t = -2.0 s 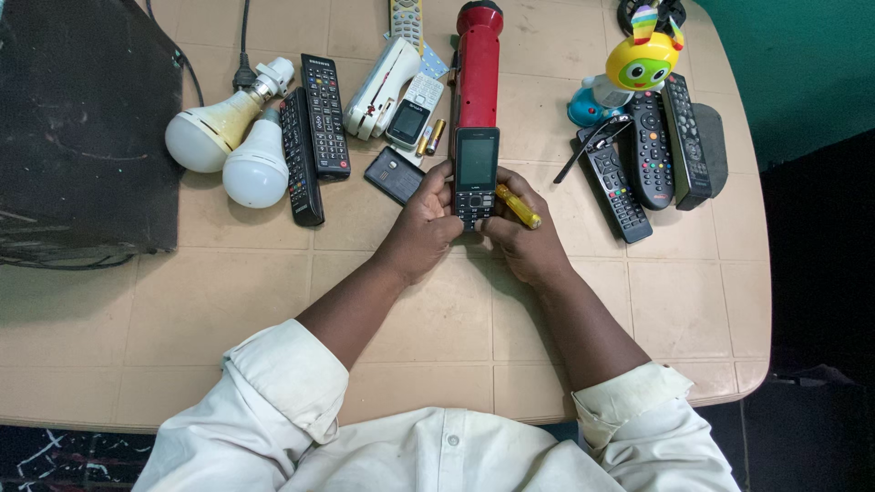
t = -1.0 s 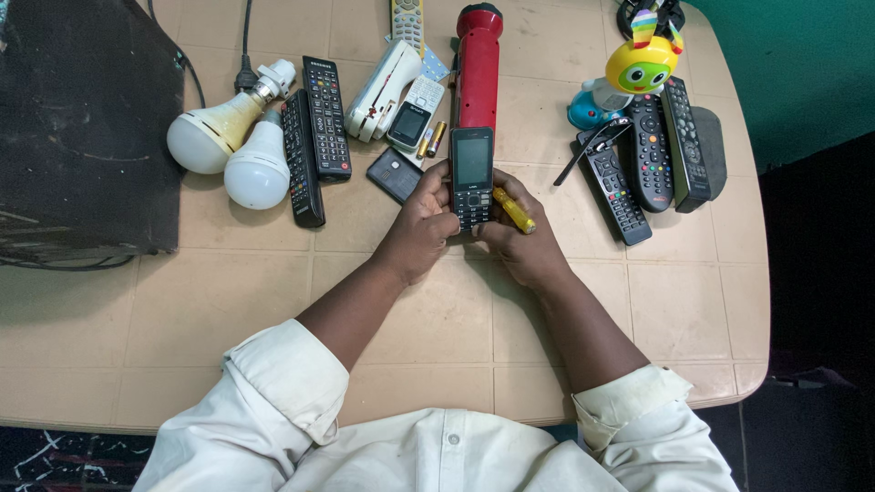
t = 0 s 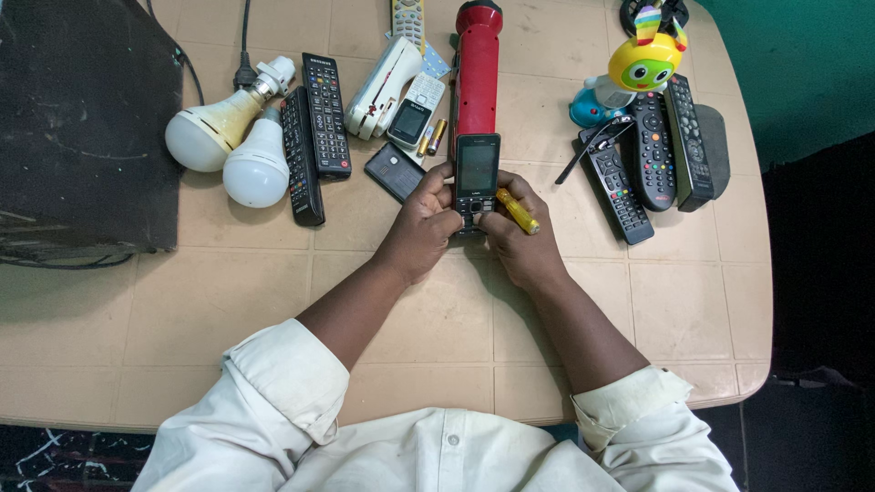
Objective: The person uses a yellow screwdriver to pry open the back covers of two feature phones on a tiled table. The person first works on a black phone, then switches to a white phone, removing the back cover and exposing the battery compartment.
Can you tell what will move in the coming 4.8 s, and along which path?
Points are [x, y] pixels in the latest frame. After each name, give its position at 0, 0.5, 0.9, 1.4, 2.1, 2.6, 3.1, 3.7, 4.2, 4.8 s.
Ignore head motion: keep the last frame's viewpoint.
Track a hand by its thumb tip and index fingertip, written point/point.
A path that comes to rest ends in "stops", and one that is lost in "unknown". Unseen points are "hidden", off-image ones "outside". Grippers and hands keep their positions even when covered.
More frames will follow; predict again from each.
black feature phone with red trim: [476, 184] [473, 187] [472, 186] [473, 209] [517, 196] [511, 208] [497, 212] [470, 212] [467, 215] [471, 224]
black phone back cover: [396, 175] [396, 175] [396, 175] [396, 175] [424, 194] [442, 212] [454, 192] hidden hidden hidden
yellow screwdriver: [515, 209] [520, 207] [516, 206] [522, 206] [565, 197] [543, 197] [535, 207] [500, 223] [489, 228] [515, 218]
left hand: [459, 221]/[460, 163] [458, 220]/[463, 159] [462, 224]/[464, 154] [462, 221]/[474, 159] [433, 198]/[403, 140] [408, 183]/[404, 139] [429, 169]/[418, 146] [434, 173]/[448, 167] [453, 192]/[459, 167] [456, 186]/[466, 166]
right hand: [481, 222]/[481, 179] [493, 220]/[481, 178] [487, 221]/[479, 173] [486, 197]/[482, 175] [539, 162]/[522, 153] [507, 209]/[509, 158] [486, 218]/[501, 164] [456, 232]/[485, 169] [458, 221]/[474, 175] [478, 201]/[480, 197]

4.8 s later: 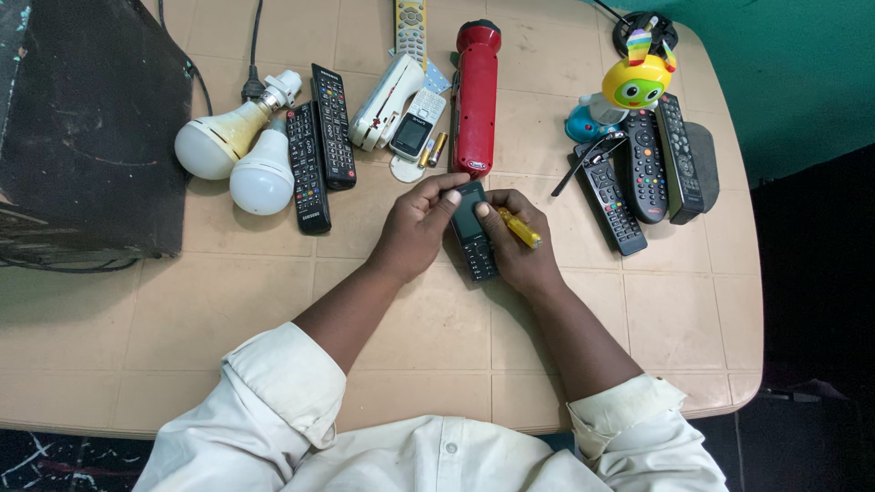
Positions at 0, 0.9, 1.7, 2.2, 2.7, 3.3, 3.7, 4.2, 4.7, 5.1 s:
black feature phone with red trim: [473, 231] [501, 214] [494, 207] [492, 208] [489, 209] [488, 210] [475, 222] [464, 208] stops
yellow screwdriver: [515, 225] [557, 212] [550, 213] [547, 217] [545, 217] [545, 217] [533, 221] [516, 232] stops
left hand: [459, 194]/[468, 175] [490, 267]/[476, 166] [493, 261]/[497, 197] [491, 260]/[490, 196] [491, 260]/[487, 194] [491, 252]/[487, 205] [468, 199]/[472, 203] [454, 187]/[457, 194] [454, 187]/[461, 198] [455, 188]/[466, 193]
right hand: [480, 209]/[481, 205] [522, 181]/[503, 189] [508, 192]/[498, 188] [507, 192]/[496, 191] [505, 198]/[496, 195] [505, 198]/[496, 195] [490, 209]/[483, 204] [479, 229]/[470, 234] stops

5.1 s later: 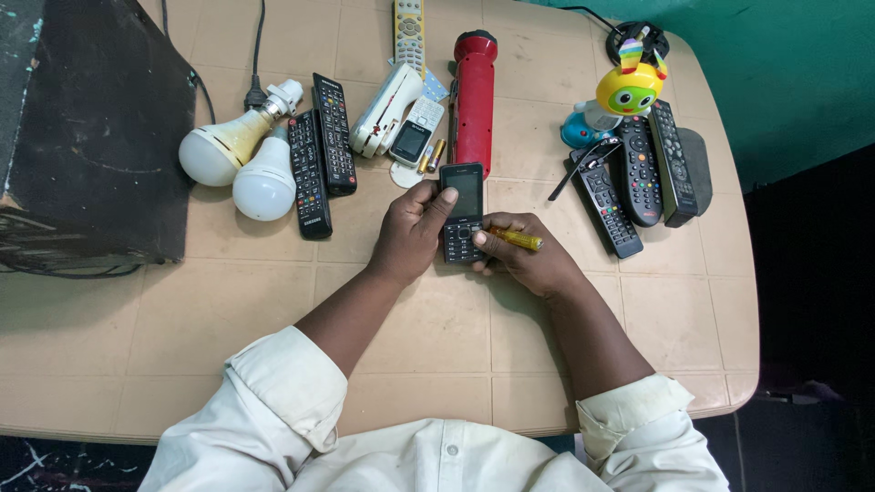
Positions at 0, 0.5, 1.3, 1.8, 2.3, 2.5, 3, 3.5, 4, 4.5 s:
black feature phone with red trim: [462, 213] [481, 184] [497, 184] [523, 200] [505, 186] [506, 200] [503, 205] [492, 196] [487, 228] [479, 236]
yellow screwdriver: [511, 236] [530, 224] [544, 217] [575, 206] [571, 202] [581, 201] [580, 199] [574, 195] [554, 214] [542, 215]
left hand: [452, 192]/[463, 197] [476, 242]/[472, 179] [487, 238]/[486, 215] [476, 235]/[479, 206] [471, 208]/[475, 195] [481, 215]/[481, 212] [482, 232]/[477, 175] [473, 220]/[469, 195] [480, 216]/[496, 233] [473, 212]/[483, 232]
right hand: [474, 235]/[466, 239] [495, 209]/[483, 209] [512, 195]/[497, 200] [554, 179]/[523, 174] [552, 175]/[532, 167] [559, 173]/[540, 173] [549, 173]/[538, 176] [553, 179]/[548, 159] [519, 194]/[505, 194] [509, 199]/[500, 195]

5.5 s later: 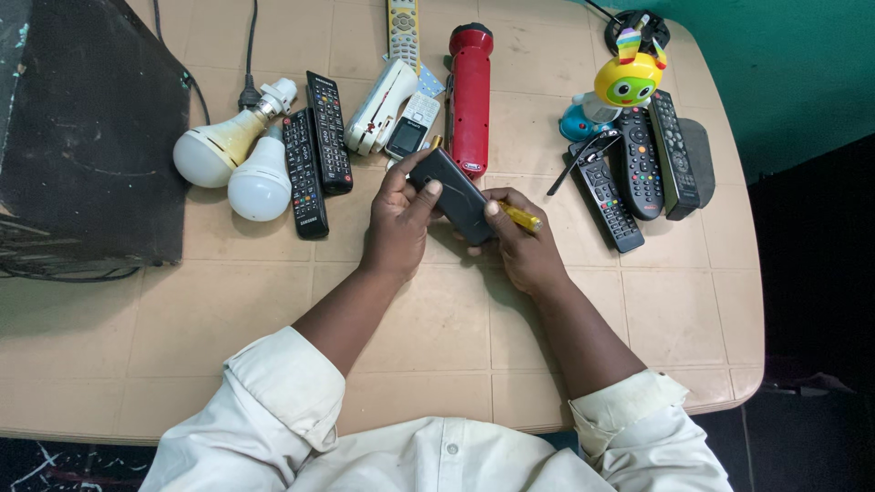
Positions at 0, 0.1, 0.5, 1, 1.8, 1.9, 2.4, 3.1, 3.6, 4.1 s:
yellow screwdriver: [518, 216] [517, 215] [521, 215] [533, 207] [506, 223] [533, 222] [524, 233] stops
left hand: [437, 184]/[429, 151] [434, 183]/[431, 151] [436, 183]/[431, 151] [437, 185]/[428, 149] [442, 189]/[448, 175] stops
right hand: [490, 202]/[473, 200] [489, 200]/[473, 199] [489, 199]/[479, 198] [509, 190]/[484, 188] [479, 211]/[478, 191] [511, 198]/[500, 179] [498, 212]/[501, 203] [499, 218]/[500, 212] [499, 217]/[501, 211] [492, 221]/[496, 216]

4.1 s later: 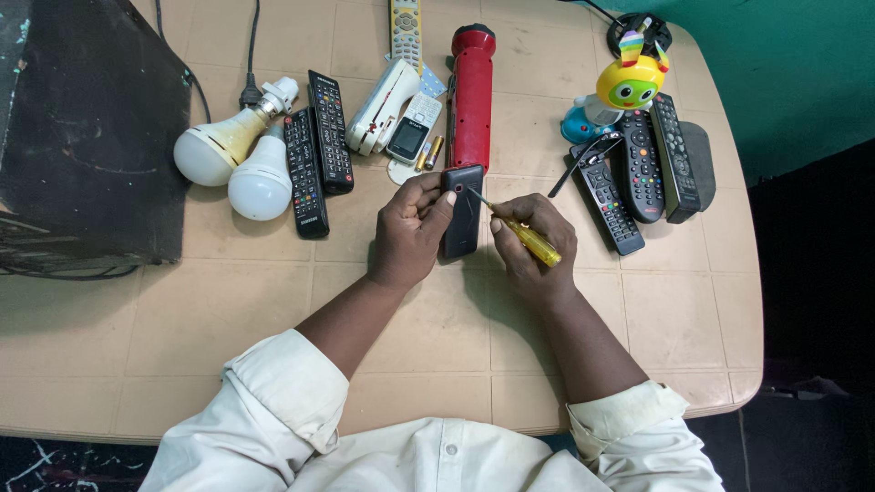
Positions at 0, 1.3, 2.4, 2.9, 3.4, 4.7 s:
yellow screwdriver: [526, 238] [548, 232] [516, 233] [533, 233] [527, 233] [526, 236]
left hand: [450, 198]/[452, 177] [449, 194]/[449, 172] [446, 198]/[459, 190] [453, 199]/[459, 192] [452, 193]/[451, 199] [456, 209]/[458, 180]
right hand: [497, 221]/[501, 216] [518, 213]/[516, 208] [486, 229]/[482, 216] [498, 220]/[499, 216] [496, 214]/[500, 209] [500, 220]/[498, 196]

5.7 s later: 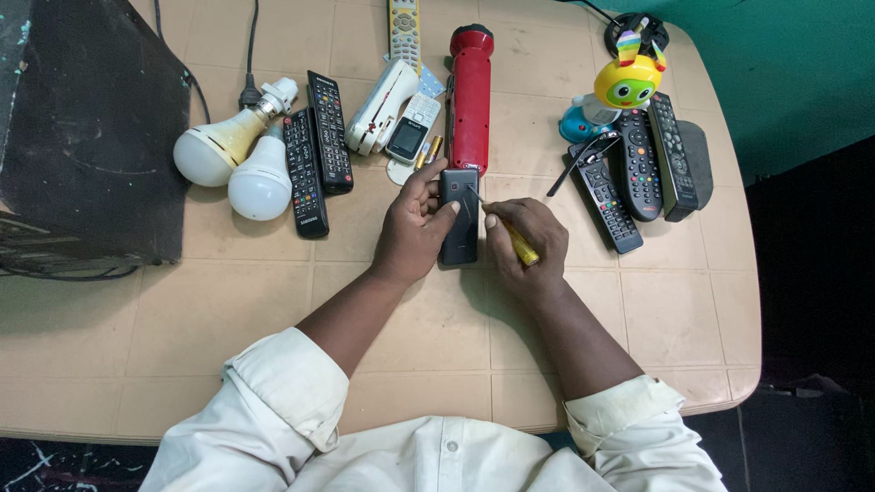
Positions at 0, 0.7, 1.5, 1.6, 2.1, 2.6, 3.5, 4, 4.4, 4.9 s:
black feature phone with red trim: [459, 216] [458, 214] [460, 213] [461, 214] [463, 214] [449, 200] [458, 192] [605, 128] [611, 140] [612, 149]
black phone back cover: [459, 216] [458, 214] [460, 213] [461, 214] [464, 214] [449, 200] [457, 192] hidden hidden hidden
yellow screwdriver: [514, 239] [514, 242] [544, 227] [543, 229] [546, 236] [547, 194] [518, 234] [595, 195] [581, 184] [550, 204]
left hand: [456, 207]/[443, 160] [457, 206]/[444, 159] [460, 210]/[449, 161] [460, 210]/[449, 161] [463, 211]/[451, 161] [447, 195]/[430, 150] [446, 190]/[422, 155] [468, 208]/[462, 203] [437, 189]/[429, 180] [403, 169]/[392, 133]
right hand: [493, 217]/[489, 208] [495, 218]/[493, 212] [517, 210]/[507, 204] [517, 210]/[506, 205] [520, 217]/[510, 212] [525, 182]/[535, 168] [479, 220]/[479, 211] [591, 168]/[610, 144] [586, 174]/[594, 158] [549, 182]/[567, 152]

